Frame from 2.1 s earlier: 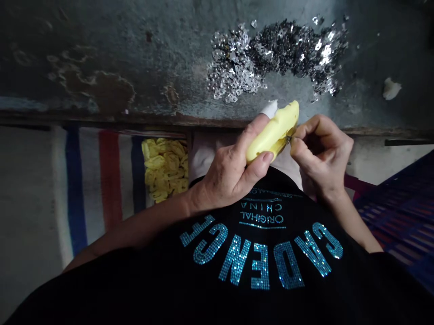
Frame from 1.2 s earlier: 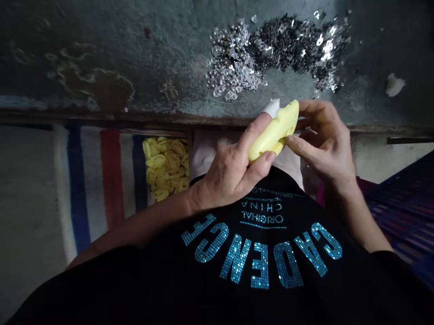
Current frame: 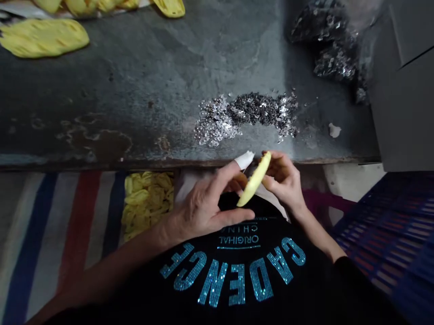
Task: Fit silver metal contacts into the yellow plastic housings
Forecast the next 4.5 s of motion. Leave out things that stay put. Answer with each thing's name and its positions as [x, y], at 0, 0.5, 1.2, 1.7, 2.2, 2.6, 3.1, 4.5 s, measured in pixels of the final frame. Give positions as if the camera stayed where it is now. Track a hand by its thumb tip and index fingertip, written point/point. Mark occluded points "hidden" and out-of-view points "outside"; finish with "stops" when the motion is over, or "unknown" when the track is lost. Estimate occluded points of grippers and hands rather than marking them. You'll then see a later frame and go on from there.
yellow plastic housing: [254, 179] [196, 167] [214, 176] [228, 183] [228, 191] [231, 190] [225, 184] [272, 204]
silver metal contact: hidden [241, 134] [256, 165] [259, 171] [243, 181] [242, 182] [236, 178] hidden
left hand: [256, 219]/[257, 165] [199, 190]/[190, 144] [217, 198]/[207, 155] [235, 208]/[226, 163] [244, 222]/[225, 169] [245, 216]/[227, 174] [244, 213]/[221, 165] [267, 253]/[278, 186]
right hand: [256, 178]/[264, 156] [249, 138]/[243, 138] [260, 164]/[259, 165] [257, 175]/[258, 174] [246, 181]/[250, 178] [245, 179]/[250, 179] [251, 181]/[249, 175] [276, 198]/[284, 167]

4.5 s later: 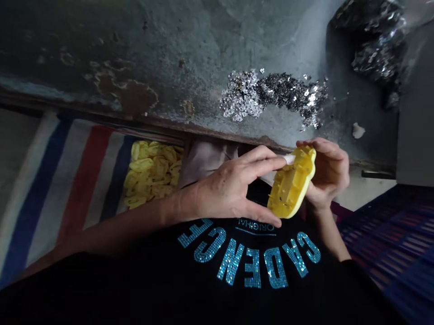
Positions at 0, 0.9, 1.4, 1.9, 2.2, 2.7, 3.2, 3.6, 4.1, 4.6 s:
yellow plastic housing: [292, 183] [110, 162] hidden hidden hidden hidden hidden hidden hidden hidden
yellow plastic housing: hidden hidden outside [226, 48] [267, 154] [260, 143] [262, 148] [265, 148] [268, 150] [263, 151]
left hand: [280, 229]/[304, 165] [104, 172]/[87, 135] unknown
right hand: [297, 179]/[311, 150] [204, 63]/[201, 46] outside [248, 4]/[247, 51] [305, 140]/[282, 146] [331, 138]/[327, 135] [328, 133]/[324, 131] [335, 139]/[331, 138] [329, 136]/[325, 133] [333, 128]/[330, 129]

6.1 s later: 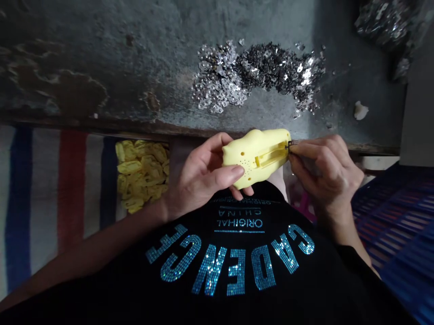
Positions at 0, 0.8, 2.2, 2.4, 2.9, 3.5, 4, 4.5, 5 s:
yellow plastic housing: [256, 157] [260, 158] [259, 163] [259, 160] [269, 162] [277, 179] [283, 197] [238, 142] [232, 155]
silver metal contact: [289, 144] [290, 147] [286, 149] [283, 150] hidden hidden hidden hidden [216, 165]
left hand: [251, 171]/[237, 156] [254, 173]/[243, 160] [257, 176]/[243, 161] [256, 174]/[241, 159] [263, 198]/[258, 171] [270, 224]/[266, 191] [278, 252]/[297, 174] [238, 166]/[242, 154] [217, 174]/[216, 132]
right hand: [291, 154]/[287, 154] [294, 155]/[286, 156] [293, 157]/[283, 151] [296, 152]/[294, 140] [287, 157]/[286, 139] [281, 161]/[284, 149] [294, 176]/[298, 156] [261, 172]/[262, 149] [261, 157]/[256, 134]

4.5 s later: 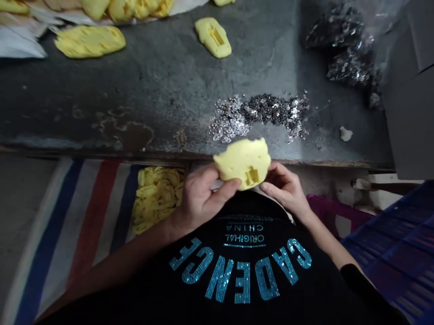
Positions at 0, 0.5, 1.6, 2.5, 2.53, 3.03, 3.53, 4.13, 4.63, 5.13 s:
yellow plastic housing: [243, 163] [238, 173] [235, 173] [226, 177] [226, 175] [234, 176] [243, 177] [248, 179] stops
silver metal contact: hidden [226, 182] hidden hidden hidden hidden [235, 175] hidden hidden hidden
silver metal contact: hidden hidden [250, 130] hidden hidden hidden [263, 171] [265, 174] [263, 173] [260, 174]
left hand: [243, 182]/[246, 172] [226, 189]/[226, 156] [222, 169]/[226, 159] [216, 163]/[215, 159] [218, 162]/[217, 158] unknown
right hand: [262, 186]/[262, 168] [261, 174]/[257, 157] [256, 139]/[251, 133] [253, 147]/[254, 145] [252, 146]/[254, 144] [257, 142]/[259, 143] [267, 172]/[266, 168] [265, 178]/[271, 172] [263, 176]/[273, 172] [259, 173]/[269, 171]

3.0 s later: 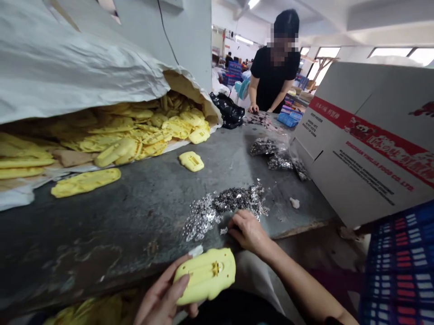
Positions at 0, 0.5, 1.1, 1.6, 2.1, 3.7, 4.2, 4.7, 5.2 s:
yellow plastic housing: [208, 277] [217, 275] [222, 277] [223, 275] [224, 272] [234, 277] [235, 288] [226, 274] [204, 264]
silver metal contact: hidden [209, 276] hidden hidden hidden hidden hidden hidden [191, 274]
right hand: [231, 227]/[232, 228] [238, 262]/[238, 257] [237, 270]/[243, 259] [235, 268]/[244, 259] [233, 264]/[242, 258] [239, 263]/[240, 241] [241, 269]/[241, 244] [232, 263]/[227, 242] [239, 217]/[238, 213]

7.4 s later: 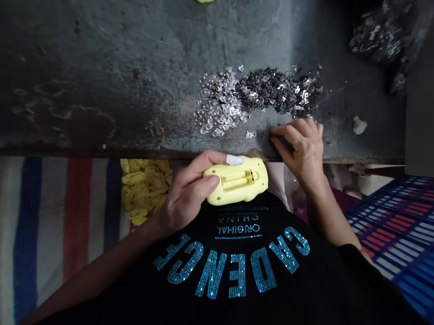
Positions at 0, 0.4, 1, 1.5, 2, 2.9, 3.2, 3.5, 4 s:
silver metal contact: hidden [278, 132] [270, 136] [268, 165] [271, 169] [255, 178] [256, 178] [247, 180] [249, 185]
left hand: [217, 176]/[232, 161] [211, 180]/[222, 157] [211, 177]/[219, 156] [215, 176]/[226, 157] [216, 181]/[226, 162] [232, 198]/[238, 168] [232, 195]/[238, 167] [231, 195]/[236, 168] [237, 207]/[243, 171]
right hand: [271, 136]/[270, 134] [281, 138]/[276, 134] [270, 141]/[271, 136] [269, 167]/[271, 167] [271, 174]/[273, 170] [263, 185]/[250, 186] [266, 186]/[253, 188] [270, 185]/[258, 186] [269, 186]/[258, 187]

